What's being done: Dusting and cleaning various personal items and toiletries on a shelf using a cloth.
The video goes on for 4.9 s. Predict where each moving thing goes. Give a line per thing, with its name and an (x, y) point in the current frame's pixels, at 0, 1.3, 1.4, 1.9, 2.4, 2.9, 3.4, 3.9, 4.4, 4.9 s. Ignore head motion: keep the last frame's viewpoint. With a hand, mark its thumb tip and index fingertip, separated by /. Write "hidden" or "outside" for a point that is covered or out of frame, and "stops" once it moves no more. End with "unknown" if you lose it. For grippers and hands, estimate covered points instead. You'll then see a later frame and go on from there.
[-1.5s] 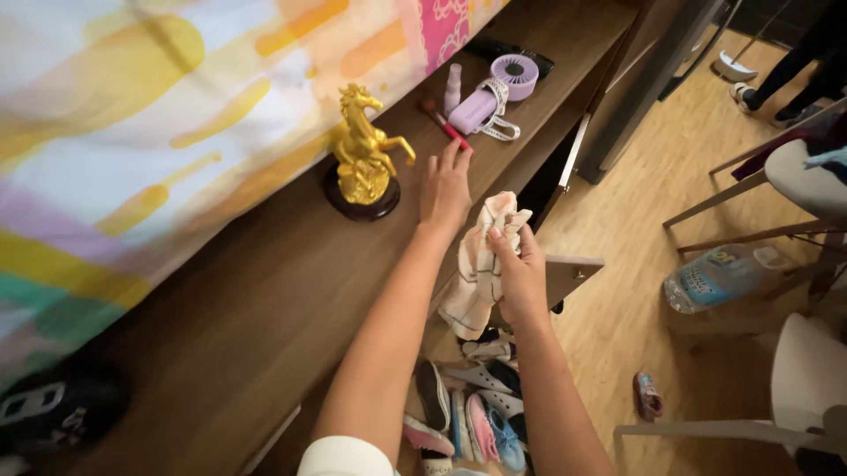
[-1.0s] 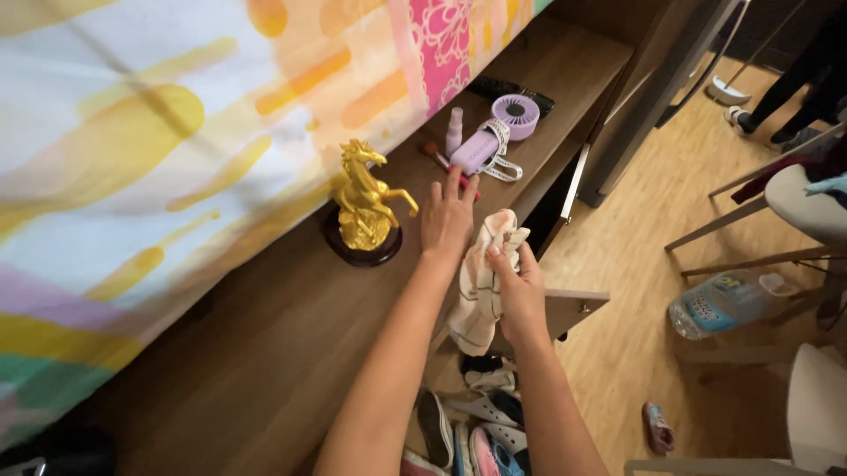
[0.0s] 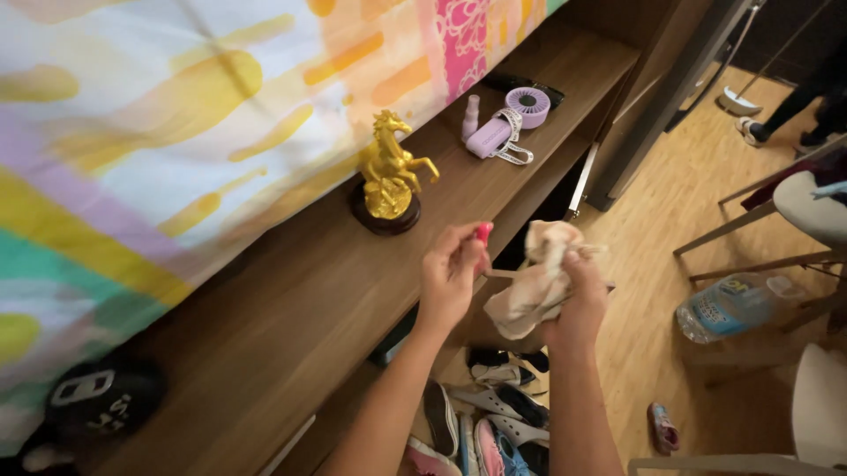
cream checked cloth: (536, 280) (236, 442) (189, 474) outside outside outside outside outside outside outside
pink-handled makeup brush: (483, 238) (132, 464) outside outside outside outside outside hidden hidden hidden
left hand: (482, 239)/(492, 224) (156, 447)/(198, 438) outside/(157, 470) outside outside outside outside outside outside outside
right hand: (575, 258)/(574, 250) (228, 444)/(221, 423) outside/(164, 475) outside outside outside outside outside outside outside

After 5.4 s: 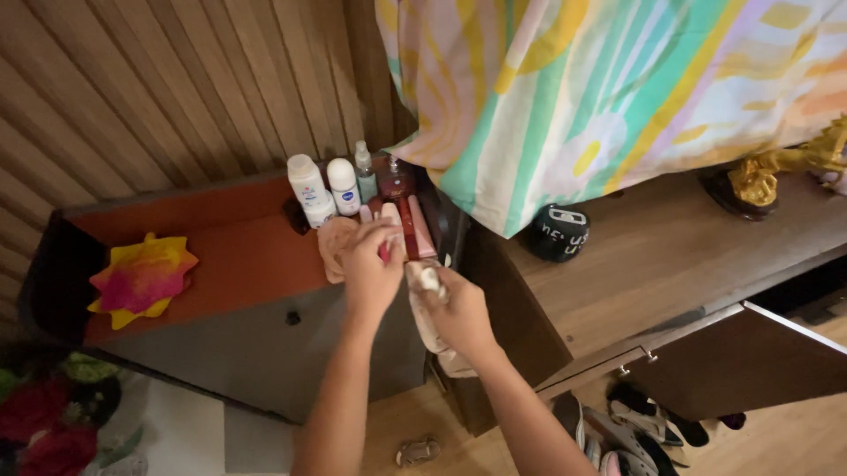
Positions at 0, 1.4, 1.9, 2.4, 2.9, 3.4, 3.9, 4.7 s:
cream checked cloth: (429, 311) (621, 316) (630, 302) (628, 317) (621, 324) (627, 324) (625, 324) (606, 333)
round black device with silver top: (559, 231) (552, 233) (601, 268) (581, 295) (602, 309) (594, 303) (527, 320) (529, 326)
left hand: (399, 246)/(403, 233) (567, 255)/(520, 215) (621, 287)/(563, 251) (582, 287)/(552, 270) (594, 296)/(578, 288) (556, 288)/(554, 281) (470, 317)/(486, 297) (487, 320)/(497, 300)
right hand: (422, 293)/(424, 278) (642, 295)/(642, 256) (644, 273)/(655, 239) (630, 282)/(617, 275) (619, 291)/(617, 282) (613, 281)/(614, 266) (654, 267)/(649, 263) (617, 370)/(589, 334)

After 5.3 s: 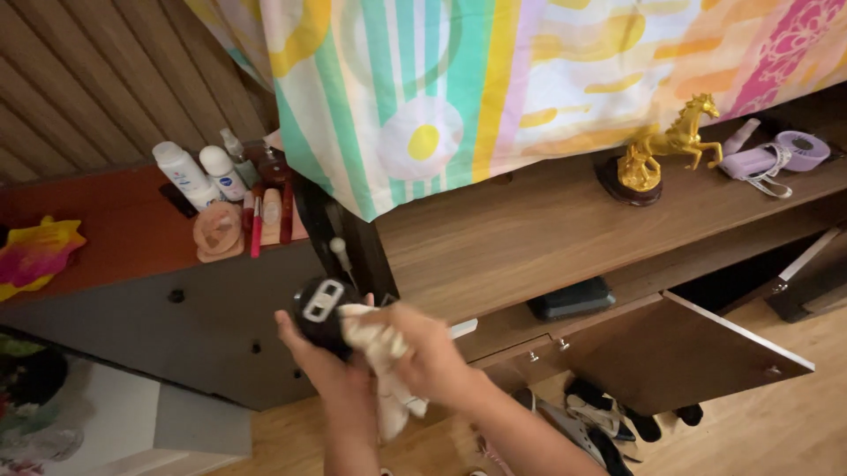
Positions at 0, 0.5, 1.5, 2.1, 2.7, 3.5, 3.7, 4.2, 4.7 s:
cream checked cloth: (384, 362) (379, 322) (270, 351) (214, 319) (217, 309) (219, 293) (212, 286) (206, 285) (226, 307)
round black device with silver top: (327, 315) (307, 311) (182, 284) (171, 237) (181, 217) (176, 210) (172, 209) (169, 211) (145, 206)
left hand: (278, 317)/(314, 290) (267, 328)/(319, 286) (235, 287)/(173, 281) (205, 250)/(160, 224) (208, 231)/(173, 206) (203, 223)/(173, 194) (203, 224)/(172, 196) (199, 227)/(162, 204) (186, 275)/(192, 261)
right hand: (373, 345)/(365, 325) (384, 293)/(382, 262) (236, 310)/(240, 283) (181, 277)/(198, 232) (185, 274)/(200, 228) (166, 252)/(219, 219) (160, 247)/(215, 212) (158, 246)/(206, 210) (192, 265)/(203, 242)

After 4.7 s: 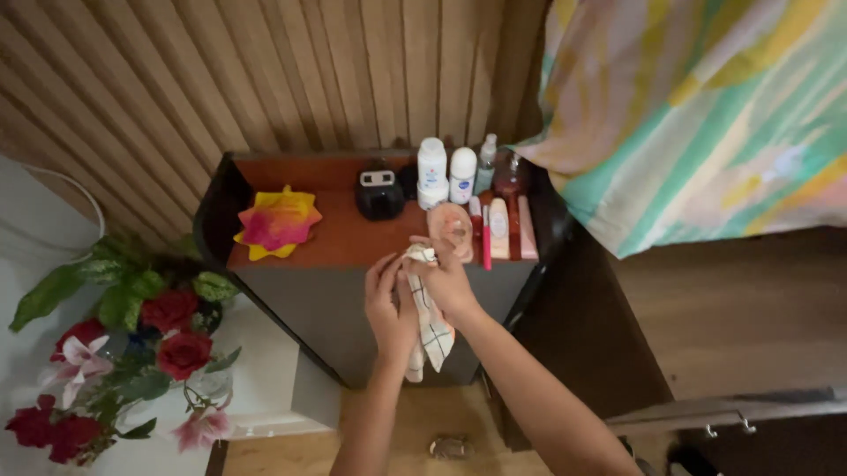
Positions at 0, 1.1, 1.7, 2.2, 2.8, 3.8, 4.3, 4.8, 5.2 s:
cream checked cloth: (429, 312) (604, 368) (805, 448) outside outside (802, 337) (840, 337) outside outside
left hand: (402, 272)/(406, 257) (617, 431)/(598, 355) (817, 421)/(830, 397) outside outside (815, 325)/(778, 315) outside/(813, 307) outside outside
right hand: (407, 262)/(412, 237) (654, 354)/(645, 358) outside/(805, 427) outside outside unknown

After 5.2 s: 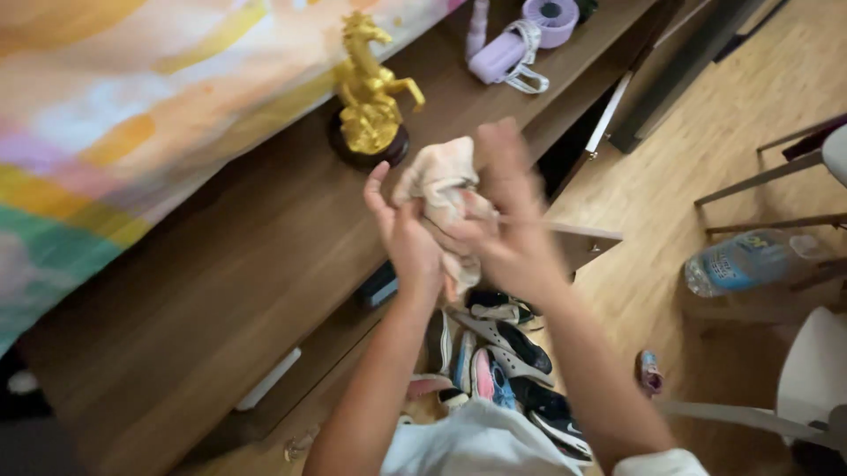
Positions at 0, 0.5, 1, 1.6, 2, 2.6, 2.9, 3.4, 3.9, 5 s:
cream checked cloth: (445, 205) (497, 166) (504, 166) (507, 161) (411, 243) outside outside outside outside outside
small lilac spray bottle: (476, 26) (476, 26) (477, 61) (470, 89) (333, 195) outside outside outside outside outside
left hand: (417, 208)/(387, 164) (466, 104)/(460, 78) (475, 91)/(439, 50) (468, 119)/(451, 100) (377, 217)/(363, 172) outside outside outside outside outside
right hand: (453, 227)/(476, 152) (493, 131)/(516, 100) (499, 133)/(519, 108) (510, 130)/(530, 107) (408, 266)/(407, 201) outside outside outside outside outside

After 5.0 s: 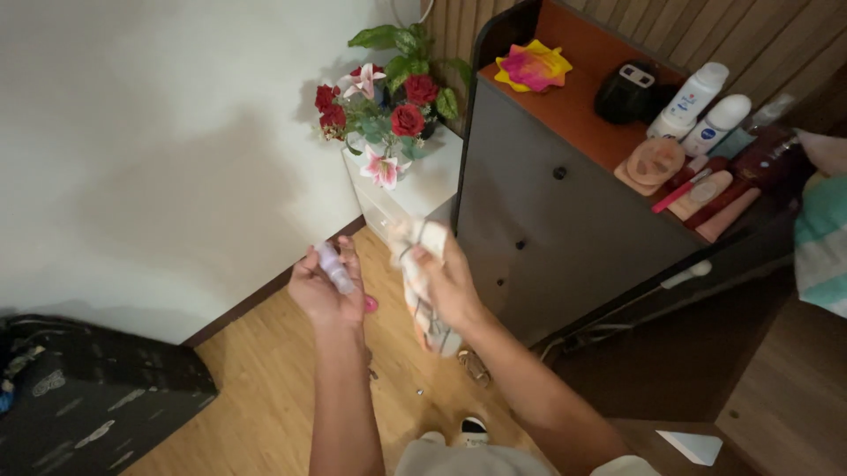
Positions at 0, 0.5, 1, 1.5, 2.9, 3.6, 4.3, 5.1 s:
cream checked cloth: (426, 284) (367, 267) (406, 268) (512, 292) (576, 230) (582, 227) (591, 280) (618, 422)
small lilac spray bottle: (335, 268) (383, 274) (433, 279) (488, 286) (628, 153) (633, 160) (655, 134) (655, 134)
left hand: (312, 248)/(315, 246) (361, 261)/(369, 244) (373, 269)/(392, 257) (495, 297)/(486, 259) (630, 173)/(631, 151) (619, 180)/(607, 181) (623, 222)/(628, 221) (653, 394)/(660, 399)
right hand: (413, 252)/(408, 234) (361, 278)/(355, 256) (386, 283)/(399, 244) (497, 250)/(505, 250) (582, 199)/(601, 198) (583, 194)/(607, 187) (606, 257)/(625, 258) (646, 400)/(660, 401)

